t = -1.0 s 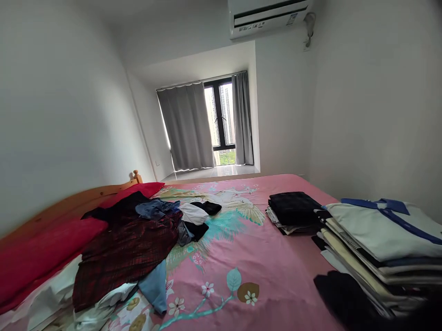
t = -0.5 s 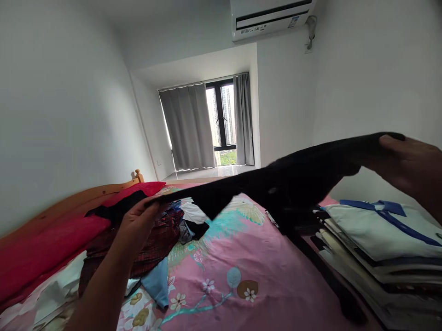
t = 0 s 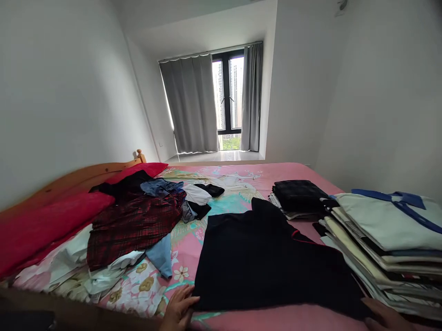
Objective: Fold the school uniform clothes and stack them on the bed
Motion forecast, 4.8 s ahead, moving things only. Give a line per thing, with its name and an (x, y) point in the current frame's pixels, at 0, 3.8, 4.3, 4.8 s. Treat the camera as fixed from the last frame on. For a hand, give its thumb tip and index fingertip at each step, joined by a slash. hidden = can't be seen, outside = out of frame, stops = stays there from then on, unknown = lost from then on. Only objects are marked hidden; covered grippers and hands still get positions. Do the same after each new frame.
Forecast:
black long-sleeved shirt with red neck trim: (266, 262) (261, 248) (247, 253) (247, 253)
right hand: (363, 312)/(358, 301) (209, 213)/(211, 214) (200, 233)/(200, 224) (310, 250)/(320, 248)

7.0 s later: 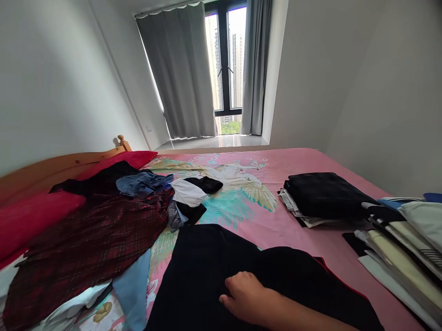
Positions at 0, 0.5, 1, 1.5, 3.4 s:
black long-sleeved shirt with red neck trim: (256, 280) (247, 267) (254, 272) (259, 273) (255, 265)
right hand: (220, 304)/(233, 303) (272, 186)/(271, 185) (362, 293)/(369, 312) (392, 310)/(387, 315) (273, 261)/(269, 242)

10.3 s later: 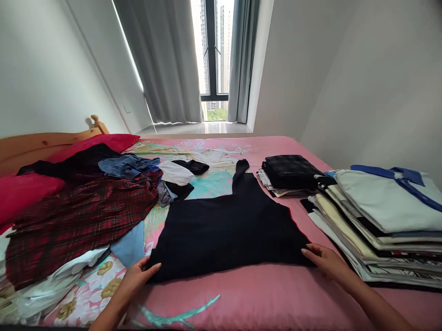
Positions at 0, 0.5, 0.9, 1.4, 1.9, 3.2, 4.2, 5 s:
black long-sleeved shirt with red neck trim: (231, 230) (235, 236) (236, 237) (233, 233) (232, 231) (245, 227) (241, 234) (227, 231)
left hand: (160, 263)/(156, 256) (159, 271)/(158, 261) (195, 299)/(199, 270) (194, 280)/(191, 256) (211, 267)/(211, 253) (247, 187)/(247, 187) (240, 278)/(244, 255) (258, 260)/(263, 244)
right hand: (300, 248)/(301, 246) (309, 264)/(308, 265) (307, 266)/(311, 261) (309, 264)/(308, 262) (310, 265)/(308, 257) (314, 258)/(309, 249) (281, 272)/(284, 251) (309, 250)/(308, 251)

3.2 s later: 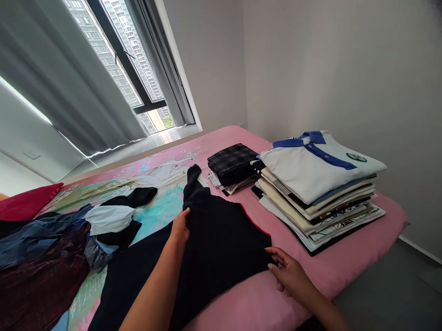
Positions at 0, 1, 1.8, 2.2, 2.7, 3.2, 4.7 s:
black long-sleeved shirt with red neck trim: (200, 257) (190, 276) (178, 277) (183, 280) (194, 274) (188, 287) (179, 282)
left hand: (191, 209)/(193, 208) outside/(197, 304) (212, 303)/(215, 276) (224, 310)/(218, 278) outside outside outside/(195, 300)
right hand: (269, 263)/(266, 251) (242, 300)/(241, 270) (263, 256)/(264, 254) (234, 291)/(229, 283) (230, 295)/(221, 280) (231, 298)/(222, 281) (219, 304)/(204, 293)

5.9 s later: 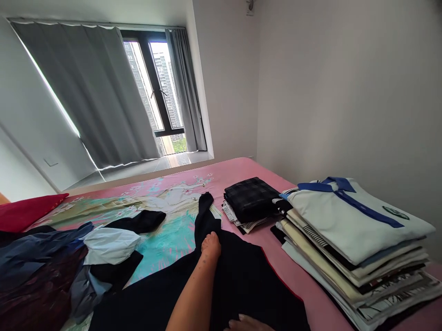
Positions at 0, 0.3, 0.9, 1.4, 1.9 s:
black long-sleeved shirt with red neck trim: (214, 290) (209, 305) outside outside outside
left hand: (221, 233)/(218, 236) (209, 214)/(211, 217) outside outside outside

